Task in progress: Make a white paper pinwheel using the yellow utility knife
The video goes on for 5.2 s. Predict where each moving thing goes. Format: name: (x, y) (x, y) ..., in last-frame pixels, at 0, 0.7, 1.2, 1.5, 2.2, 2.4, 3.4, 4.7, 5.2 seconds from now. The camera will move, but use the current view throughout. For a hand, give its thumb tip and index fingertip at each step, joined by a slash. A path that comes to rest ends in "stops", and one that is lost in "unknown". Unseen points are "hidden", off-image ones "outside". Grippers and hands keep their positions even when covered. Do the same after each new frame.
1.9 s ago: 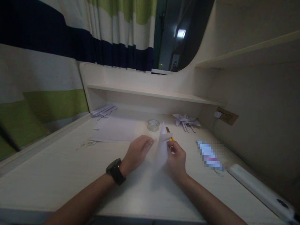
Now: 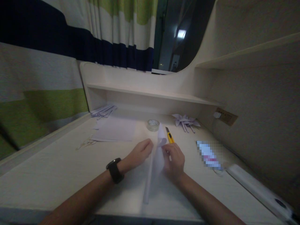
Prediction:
white paper pinwheel: (158, 149) (158, 148) (157, 148) (158, 150) (158, 150) (159, 149) (158, 149) (167, 134) (164, 134)
left hand: (153, 144)/(150, 151) (153, 144)/(150, 152) (153, 144)/(151, 152) (152, 145)/(150, 151) (154, 144)/(150, 153) (154, 145)/(151, 151) (154, 146)/(151, 153) (157, 151)/(157, 158) (158, 147)/(155, 157)
right hand: (165, 150)/(162, 152) (163, 150)/(161, 152) (163, 150)/(161, 153) (164, 150)/(162, 153) (164, 151)/(161, 153) (163, 151)/(160, 152) (162, 153)/(159, 154) (169, 140)/(169, 141) (169, 141)/(167, 139)

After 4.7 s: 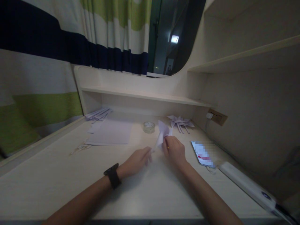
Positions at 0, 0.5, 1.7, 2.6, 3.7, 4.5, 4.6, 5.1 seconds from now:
white paper pinwheel: (162, 136) (159, 136) (152, 130) (161, 139) (156, 145) (156, 147) (156, 147) (157, 143)
left hand: (152, 152)/(153, 159) (153, 148)/(150, 158) (149, 146)/(152, 146) (154, 152)/(153, 151) (152, 147)/(152, 150) (151, 147)/(154, 150) (151, 147)/(154, 150) (152, 148)/(153, 146)
right hand: (164, 141)/(163, 142) (164, 142)/(162, 140) (163, 143)/(163, 138) (165, 141)/(163, 139) (158, 148)/(158, 151) (159, 147)/(157, 150) (159, 148)/(158, 150) (160, 145)/(159, 147)

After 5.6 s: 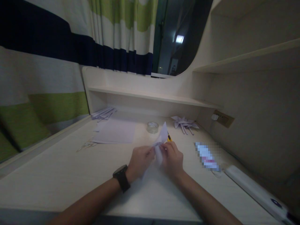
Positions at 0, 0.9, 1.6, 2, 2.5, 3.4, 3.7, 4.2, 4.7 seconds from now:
white paper pinwheel: (160, 144) (162, 143) (167, 137) (159, 131) (157, 130) (149, 127) (153, 127) (179, 120) (177, 121)
left hand: (155, 149)/(156, 156) (156, 146)/(160, 144) (159, 153)/(160, 154) (154, 144)/(156, 145) (152, 145)/(155, 147) (152, 147)/(154, 145) (153, 148)/(156, 145) (154, 154)/(155, 151) (153, 155)/(155, 154)
right hand: (162, 148)/(160, 148) (166, 146)/(164, 144) (171, 140)/(170, 139) (161, 148)/(158, 142) (170, 140)/(169, 136) (150, 155)/(151, 158) (153, 152)/(153, 155) (180, 133)/(180, 134) (178, 131)/(180, 131)

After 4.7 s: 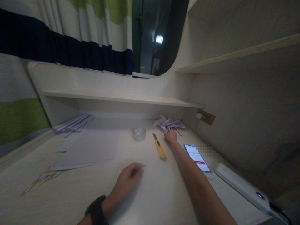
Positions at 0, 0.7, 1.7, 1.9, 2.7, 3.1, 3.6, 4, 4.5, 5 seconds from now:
white paper sheet: (90, 146) (90, 146) (91, 146) (91, 144) (93, 143) (93, 142) (94, 147) (125, 154) (139, 164) (137, 161)
left hand: (142, 170)/(144, 167) (142, 169)/(145, 168) (88, 168)/(96, 162) (91, 164)/(100, 157) (92, 164)/(95, 163) (93, 160)/(94, 159) (102, 159)/(100, 163) (142, 168)/(142, 165) (116, 145)/(109, 139) (113, 154)/(111, 152)
right hand: (166, 134)/(168, 133) (166, 133)/(168, 133) (147, 162)/(144, 161) (149, 164)/(146, 165) (149, 165)/(147, 166) (150, 165)/(147, 166) (148, 164)/(145, 166) (140, 161)/(136, 160) (162, 150)/(159, 149) (160, 147)/(158, 148)

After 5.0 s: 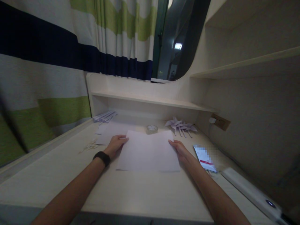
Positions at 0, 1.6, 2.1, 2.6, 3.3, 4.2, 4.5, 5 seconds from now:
white paper sheet: (149, 151) (151, 157) (153, 159) (151, 156) (156, 151) (154, 136) stops
left hand: (132, 139)/(130, 139) (139, 143)/(139, 141) (146, 144)/(147, 146) (146, 146)/(146, 148) (150, 129)/(148, 123) (150, 121)/(150, 115) stops
right hand: (169, 142)/(167, 142) (161, 141)/(161, 136) (154, 147)/(164, 134) unknown

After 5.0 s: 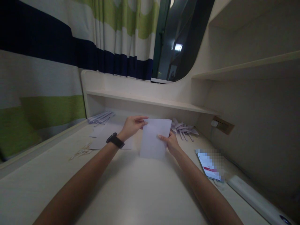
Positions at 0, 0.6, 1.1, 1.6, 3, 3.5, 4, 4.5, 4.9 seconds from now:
white paper sheet: (154, 138) (158, 150) (156, 170) (155, 172) (156, 173) (154, 171) (154, 168) (151, 163) (148, 161)
left hand: (149, 123)/(149, 119) (151, 127)/(151, 121) (147, 141)/(146, 134) (144, 144)/(143, 139) (144, 144)/(143, 140) (142, 143)/(142, 139) (141, 143)/(141, 139) (138, 141)/(138, 137) (137, 140)/(136, 137)
right hand: (159, 136)/(161, 130) (167, 128)/(166, 127) (163, 142)/(162, 143) (160, 145)/(160, 146) (160, 144)/(161, 146) (163, 140)/(164, 146) (165, 139)/(165, 144) (161, 143)/(162, 147) (159, 146)/(160, 151)

